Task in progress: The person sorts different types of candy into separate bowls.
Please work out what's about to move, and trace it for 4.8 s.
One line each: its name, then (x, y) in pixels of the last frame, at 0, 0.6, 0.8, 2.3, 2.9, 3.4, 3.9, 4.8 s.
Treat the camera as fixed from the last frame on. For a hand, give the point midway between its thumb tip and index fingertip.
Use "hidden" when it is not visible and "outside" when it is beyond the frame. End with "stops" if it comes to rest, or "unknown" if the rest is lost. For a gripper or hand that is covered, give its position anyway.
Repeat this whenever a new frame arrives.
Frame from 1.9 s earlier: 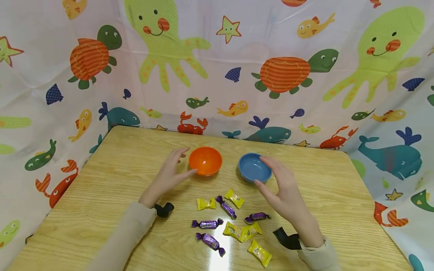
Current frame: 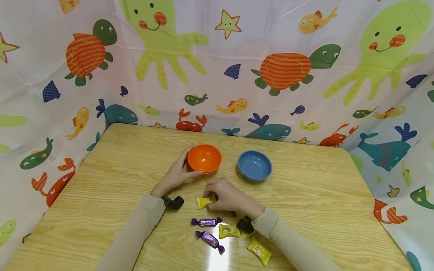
yellow wrapped candy: (205, 202) (208, 176) (207, 160) (204, 165) stops
right hand: (207, 202) (209, 177) (209, 162) (206, 162) (223, 202) (231, 232) (232, 231) (231, 227)

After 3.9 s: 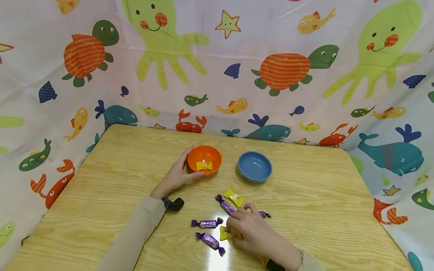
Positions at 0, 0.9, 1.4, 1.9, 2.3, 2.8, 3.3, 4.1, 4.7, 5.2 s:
yellow wrapped candy: (227, 233) (227, 226) (224, 200) (212, 171) (205, 159) stops
right hand: (233, 232) (231, 228) (228, 201) (216, 174) (208, 161) (207, 160) (206, 162) (233, 188) (238, 199) (239, 194)

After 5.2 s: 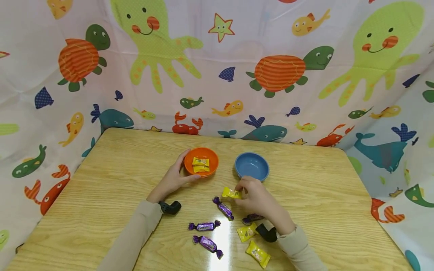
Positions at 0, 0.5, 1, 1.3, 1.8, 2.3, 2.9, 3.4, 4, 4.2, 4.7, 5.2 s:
yellow wrapped candy: (232, 194) (226, 174) (203, 162) (198, 164) stops
yellow wrapped candy: (248, 232) (248, 232) (248, 232) (248, 232) (248, 232) (248, 232) (248, 232) (248, 232) (247, 233) (247, 233) (243, 217) (230, 187)
right hand: (236, 196) (229, 176) (208, 164) (202, 167) (201, 166) (213, 168) (241, 205) (248, 230) (248, 233) (247, 233) (244, 216) (230, 186)

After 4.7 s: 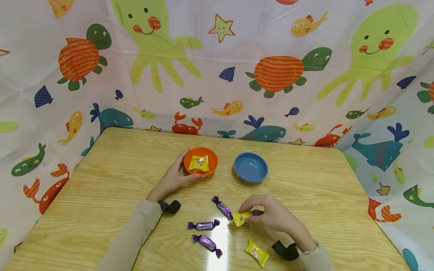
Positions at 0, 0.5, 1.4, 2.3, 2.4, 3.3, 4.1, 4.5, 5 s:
yellow wrapped candy: (243, 217) (229, 187) (199, 159) stops
yellow wrapped candy: (257, 253) (257, 253) (257, 253) (257, 253) (257, 253) (257, 253) (257, 248) (256, 246) (249, 222)
right hand: (243, 215) (230, 186) (201, 158) (206, 162) (210, 163) (252, 220) (256, 250) (255, 247) (249, 224)

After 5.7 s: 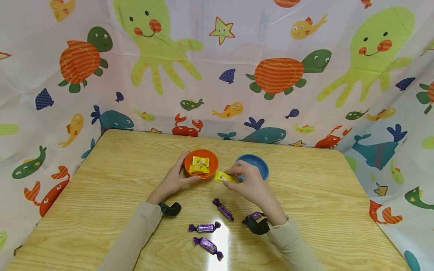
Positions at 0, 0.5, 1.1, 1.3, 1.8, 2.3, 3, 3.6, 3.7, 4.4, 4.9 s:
yellow wrapped candy: (224, 178) (202, 163) (198, 169) stops
purple twist-wrapped candy: (224, 210) (224, 210) (224, 210) (224, 210) (224, 210) (224, 210) (224, 210) (223, 209) (223, 209) (230, 212) (241, 203)
left hand: (196, 163) (196, 163) (197, 163) (197, 163) (196, 163) (196, 162) (219, 153) (242, 164) stops
right hand: (225, 179) (205, 165) (204, 170) (204, 171) (205, 169) (218, 178) (227, 206) (224, 208) (224, 208) (232, 212) (242, 203)

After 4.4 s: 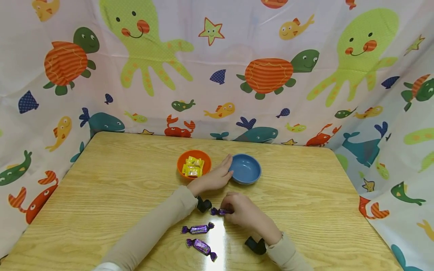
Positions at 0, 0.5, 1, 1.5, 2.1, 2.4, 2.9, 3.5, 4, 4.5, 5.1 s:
purple twist-wrapped candy: (223, 212) (234, 203) (243, 170) stops
purple twist-wrapped candy: (198, 229) (198, 229) (198, 229) (198, 229) (198, 229) (198, 229) (198, 229) (198, 229) (195, 232) (197, 234) (211, 218)
right hand: (225, 212) (235, 203) (244, 172) (243, 168) (241, 169) (237, 167) (218, 192) (199, 230) (199, 233) (203, 233) (216, 218)

